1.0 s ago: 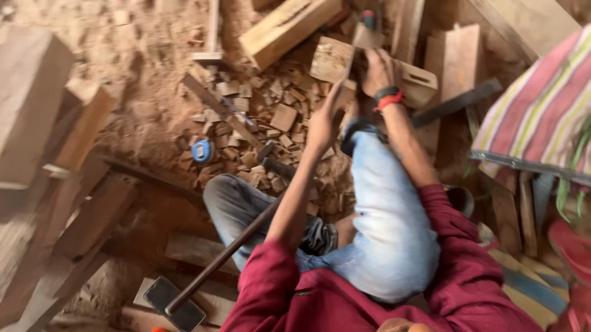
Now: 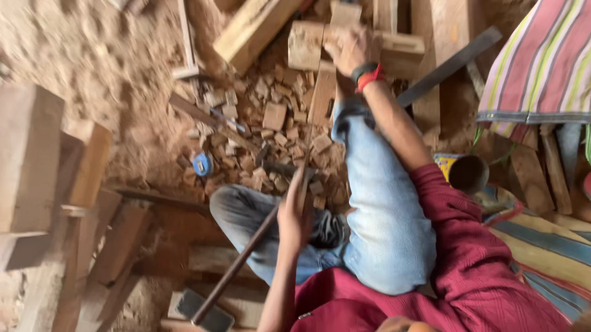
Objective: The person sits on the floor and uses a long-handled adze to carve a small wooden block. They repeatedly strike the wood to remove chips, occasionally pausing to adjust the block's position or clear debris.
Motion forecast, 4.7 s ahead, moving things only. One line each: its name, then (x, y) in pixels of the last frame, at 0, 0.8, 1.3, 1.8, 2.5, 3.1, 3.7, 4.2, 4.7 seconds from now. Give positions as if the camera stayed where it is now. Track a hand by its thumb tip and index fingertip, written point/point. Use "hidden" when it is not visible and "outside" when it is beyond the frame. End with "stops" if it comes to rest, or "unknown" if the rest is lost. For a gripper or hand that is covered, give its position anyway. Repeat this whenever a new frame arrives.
hand saw: (308, 140) (318, 65) (311, 142) (315, 150) (305, 141) (303, 143) (309, 138) (323, 75) (307, 163)
pale wooden block with mortise slot: (356, 52) (355, 51) (354, 51) (356, 48) (361, 38) (357, 59) (361, 55) (359, 54) (356, 55)
left hand: (308, 191)/(298, 165) (320, 103)/(310, 71) (314, 199)/(305, 176) (318, 191)/(308, 171) (305, 192)/(296, 166) (303, 205)/(291, 181) (306, 204)/(294, 179) (329, 124)/(317, 96) (308, 244)/(296, 225)
right hand: (329, 48)/(331, 37) (334, 44)/(336, 30) (329, 41)/(337, 35) (326, 37)/(337, 32) (333, 59)/outside (342, 62)/(347, 44) (347, 57)/(345, 47) (335, 51)/(333, 45) (329, 50)/(330, 35)

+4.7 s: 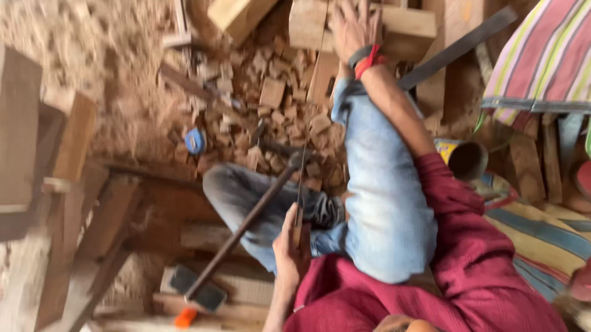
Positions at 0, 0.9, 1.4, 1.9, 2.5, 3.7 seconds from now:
hand saw: (307, 143) (316, 76) (308, 142) (324, 73) (323, 83) (321, 32)
pale wooden block with mortise slot: (362, 29) (361, 30) (362, 29) (369, 15) (368, 18) (360, 30)
left hand: (305, 225)/(293, 206) (318, 132)/(308, 100) (306, 204)/(297, 181) (322, 155)/(314, 124) (322, 135)/(315, 102) (322, 68)/(313, 35)
right hand: (333, 22)/(335, 5) (335, 14)/(341, 0) (334, 16)/(337, 9) (349, 5)/(350, 5) (353, 6)/(350, 0) (346, 18)/(343, 20)

